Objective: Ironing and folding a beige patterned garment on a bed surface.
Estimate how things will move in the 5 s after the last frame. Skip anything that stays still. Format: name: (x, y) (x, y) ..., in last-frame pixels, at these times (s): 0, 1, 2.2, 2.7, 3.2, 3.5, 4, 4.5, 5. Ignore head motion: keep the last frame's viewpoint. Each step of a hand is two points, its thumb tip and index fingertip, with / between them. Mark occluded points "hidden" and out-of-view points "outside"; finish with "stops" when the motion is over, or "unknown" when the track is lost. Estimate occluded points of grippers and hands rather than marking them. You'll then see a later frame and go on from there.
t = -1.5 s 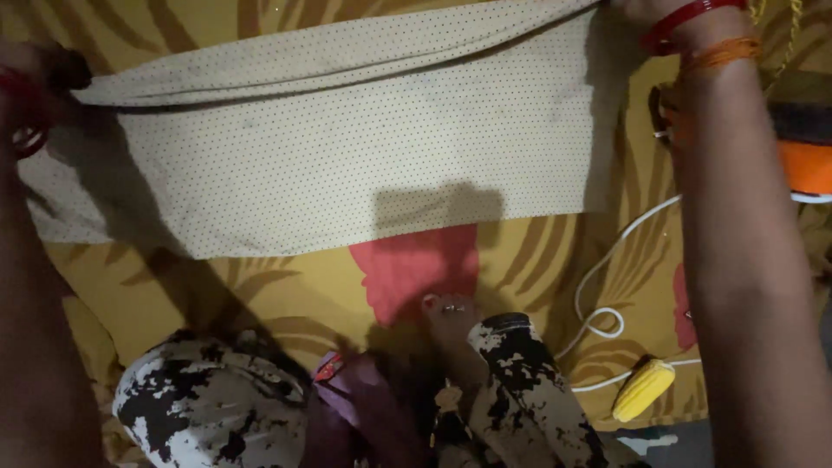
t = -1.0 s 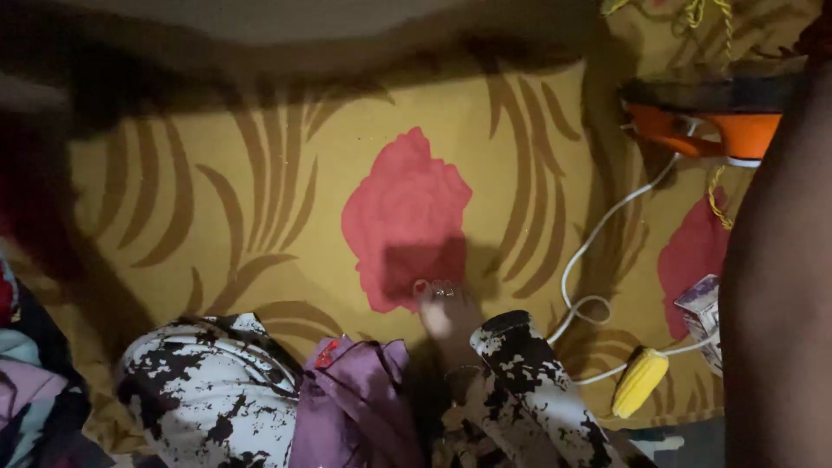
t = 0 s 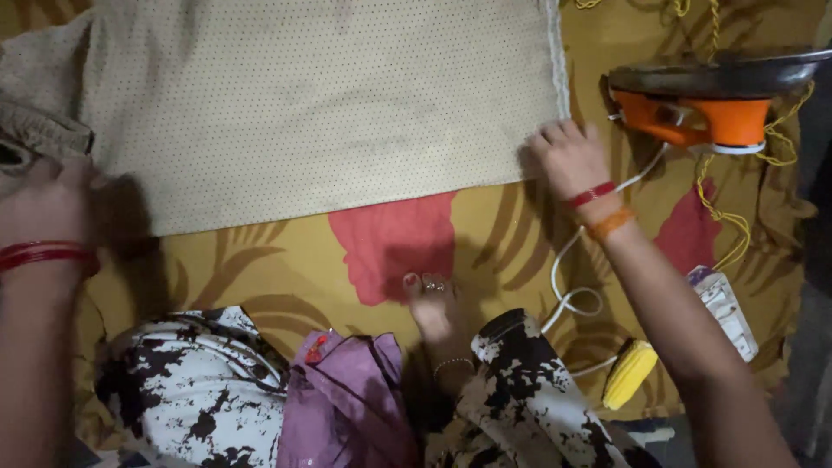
left hand: (90, 230)/(83, 194) (253, 88)/(226, 39) (17, 52)/(5, 44) unknown
right hand: (542, 155)/(533, 149) (421, 85)/(437, 29) (409, 11)/outside (419, 8)/outside outside (297, 87)/(281, 18) (437, 4)/outside (429, 131)/(442, 64) (554, 120)/(581, 79)

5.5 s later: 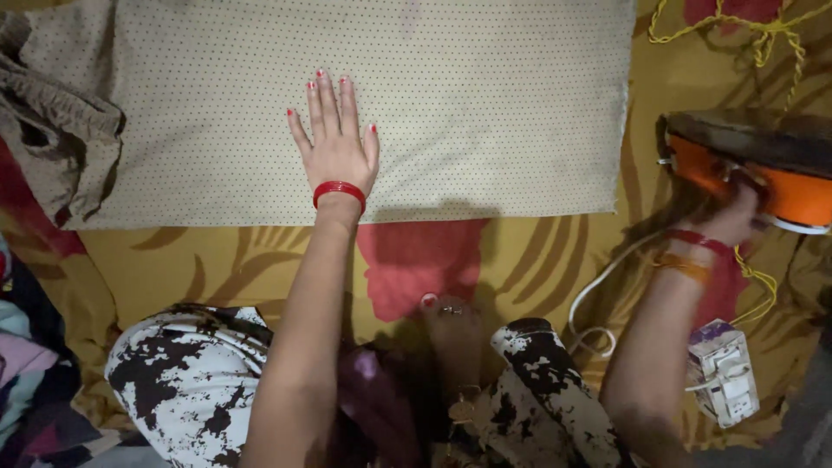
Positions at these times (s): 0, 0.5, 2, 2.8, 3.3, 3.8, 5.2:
orange and white electric iron: (754, 166) (581, 109) (258, 107) (204, 109) (214, 194) (229, 219) (368, 92)
left hand: (371, 128)/(342, 77) (366, 125)/(338, 75) (192, 144)/(112, 78) (84, 124)/(68, 96) (61, 96)/(82, 90) (11, 125)/(46, 132) (241, 143)/(202, 87)
right hand: (740, 174)/(763, 168) (601, 113)/(612, 99) (219, 94)/(227, 59) (155, 96)/(175, 64) (186, 215)/(188, 176) (212, 262)/(217, 226) (357, 82)/(385, 66)

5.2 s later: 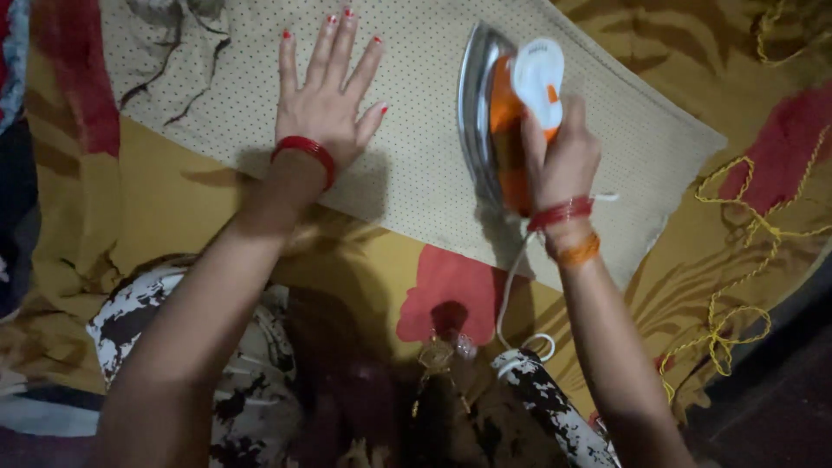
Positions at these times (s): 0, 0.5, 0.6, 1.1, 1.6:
orange and white electric iron: (510, 120) (557, 198) (569, 201) (647, 129) (649, 227)
left hand: (383, 106)/(379, 39) (477, 136)/(480, 75) (509, 151)/(518, 97) (519, 156)/(529, 103) (513, 158)/(525, 102)
right hand: (529, 113)/(556, 113) (575, 198)/(594, 202) (589, 200)/(605, 206) (680, 110)/(700, 122) (675, 221)/(690, 226)

